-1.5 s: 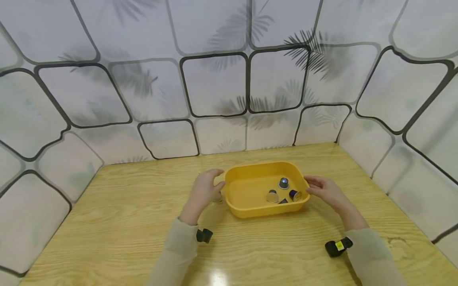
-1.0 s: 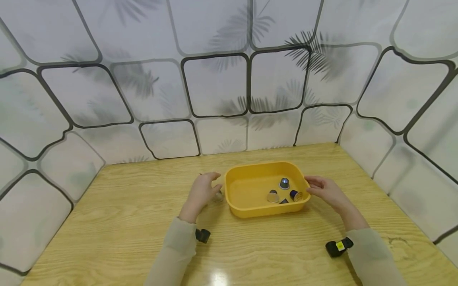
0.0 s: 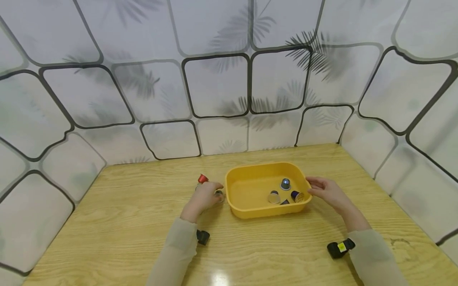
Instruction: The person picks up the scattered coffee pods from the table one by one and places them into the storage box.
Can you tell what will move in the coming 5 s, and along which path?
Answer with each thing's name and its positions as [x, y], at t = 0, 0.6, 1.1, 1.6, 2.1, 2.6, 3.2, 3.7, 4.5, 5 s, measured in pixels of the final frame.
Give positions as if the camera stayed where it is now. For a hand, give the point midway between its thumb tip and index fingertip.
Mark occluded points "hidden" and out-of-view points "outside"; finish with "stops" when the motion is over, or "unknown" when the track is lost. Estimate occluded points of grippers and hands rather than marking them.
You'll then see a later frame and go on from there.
dark coffee pod: [219, 195] [219, 200] [218, 199] [217, 199] [217, 199] [216, 199] [215, 189] [214, 180] [225, 178] [238, 182]
left hand: [223, 191] [220, 196] [221, 196] [219, 198] [218, 198] [220, 198] [220, 189] [219, 178] [229, 176] [242, 180]

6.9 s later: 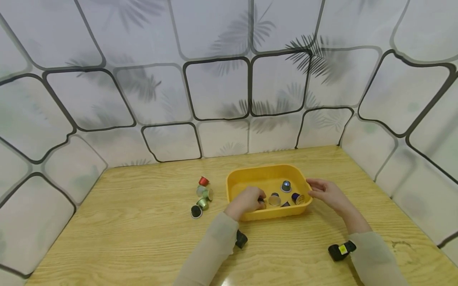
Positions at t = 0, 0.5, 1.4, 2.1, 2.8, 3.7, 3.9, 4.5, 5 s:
left hand: [264, 203] [264, 204] [267, 205] [267, 200] [268, 192] [256, 193] [250, 194] [236, 193] [228, 192]

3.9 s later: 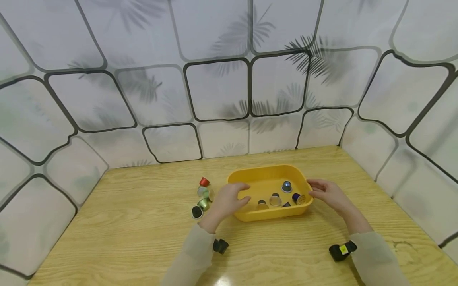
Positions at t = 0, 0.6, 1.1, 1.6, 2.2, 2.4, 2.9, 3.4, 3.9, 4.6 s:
left hand: [250, 193] [237, 192] [228, 191] [219, 191] [213, 189] [212, 189] [211, 192] [207, 201] stops

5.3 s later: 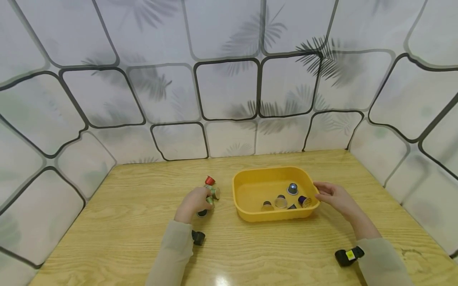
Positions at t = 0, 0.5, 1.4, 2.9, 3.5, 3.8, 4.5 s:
metallic light green coffee pod: [210, 201] [210, 200] [212, 192] [246, 185] [252, 194] [254, 198] [254, 202]
left hand: [214, 202] [214, 201] [217, 193] [249, 185] [255, 195] [257, 201] [256, 204]

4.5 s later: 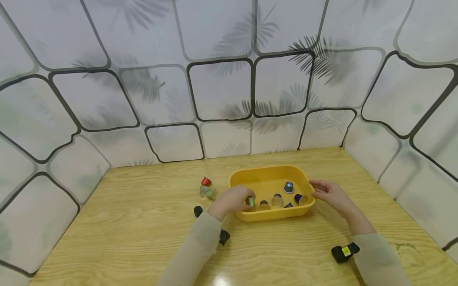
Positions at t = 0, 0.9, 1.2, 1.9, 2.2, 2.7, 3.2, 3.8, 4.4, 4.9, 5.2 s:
left hand: [253, 204] [251, 207] [250, 207] [251, 207] [251, 207] [252, 206] [253, 205] [255, 200] [256, 193] [253, 190] [249, 190]

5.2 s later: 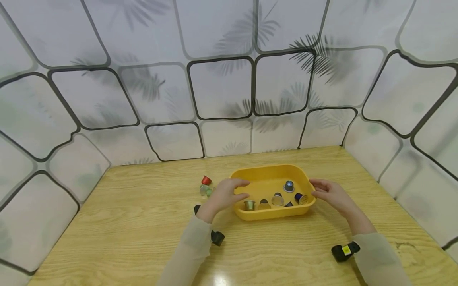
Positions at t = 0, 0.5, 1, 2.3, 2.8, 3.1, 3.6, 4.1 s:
left hand: [249, 189] [238, 190] [226, 193] [212, 197] [210, 201] [208, 205] [206, 207] [203, 208]

